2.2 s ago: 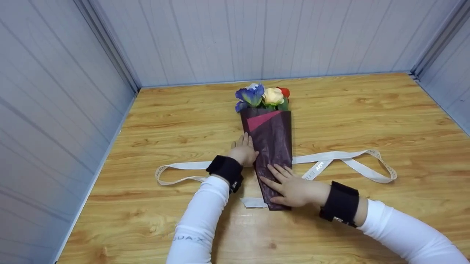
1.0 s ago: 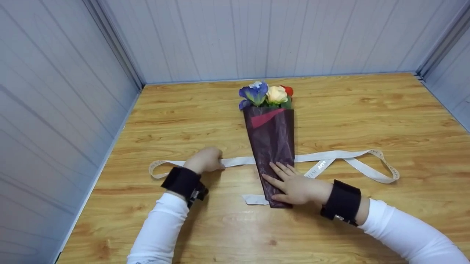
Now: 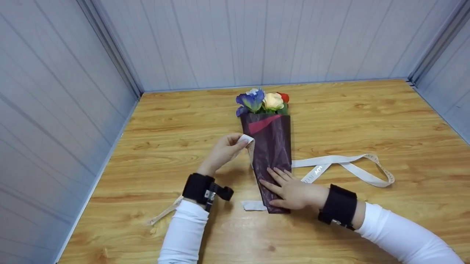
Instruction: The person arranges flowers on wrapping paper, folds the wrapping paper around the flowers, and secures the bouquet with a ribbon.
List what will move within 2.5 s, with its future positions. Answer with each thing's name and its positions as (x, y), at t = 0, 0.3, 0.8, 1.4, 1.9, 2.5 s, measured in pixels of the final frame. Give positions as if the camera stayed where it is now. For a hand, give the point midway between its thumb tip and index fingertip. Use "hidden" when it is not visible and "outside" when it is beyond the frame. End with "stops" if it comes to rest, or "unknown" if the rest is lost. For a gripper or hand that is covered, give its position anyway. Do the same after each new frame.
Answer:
left hand: (247, 141) (260, 136) (268, 135) stops

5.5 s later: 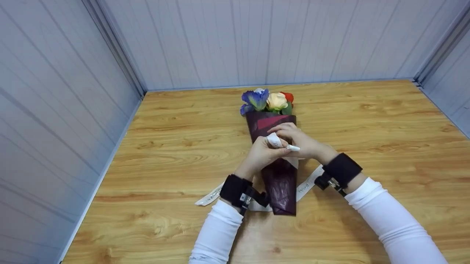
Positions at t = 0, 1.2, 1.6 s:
left hand: (288, 148) (277, 139) (274, 139)

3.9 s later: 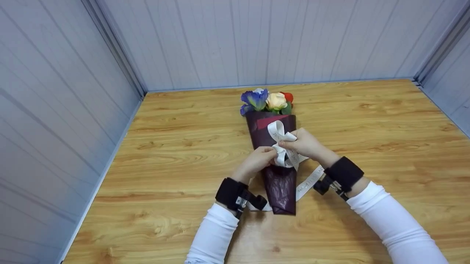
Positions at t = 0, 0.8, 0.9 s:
left hand: (274, 155) (282, 166) (280, 162)

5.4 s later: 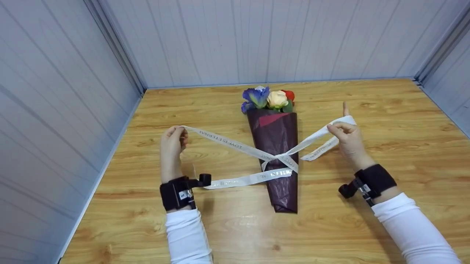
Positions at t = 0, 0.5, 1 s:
left hand: (183, 128) (211, 129) (229, 155)
right hand: (324, 127) (307, 134) (299, 164)

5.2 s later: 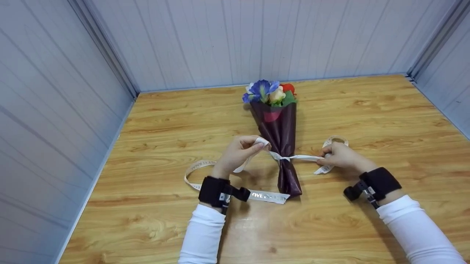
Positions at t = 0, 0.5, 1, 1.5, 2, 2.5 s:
left hand: (263, 144) (262, 136) stops
right hand: (317, 162) (326, 154) unknown

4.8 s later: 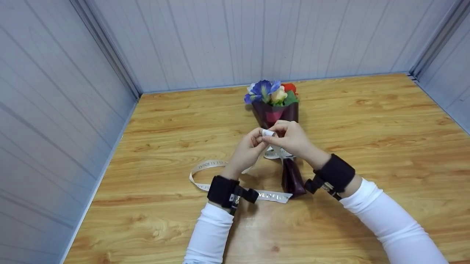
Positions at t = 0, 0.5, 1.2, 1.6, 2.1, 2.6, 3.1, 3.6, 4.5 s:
white printed ribbon: hidden (279, 155) (282, 151) (282, 151) (279, 150) (280, 150) (283, 148) (287, 163) (285, 151)

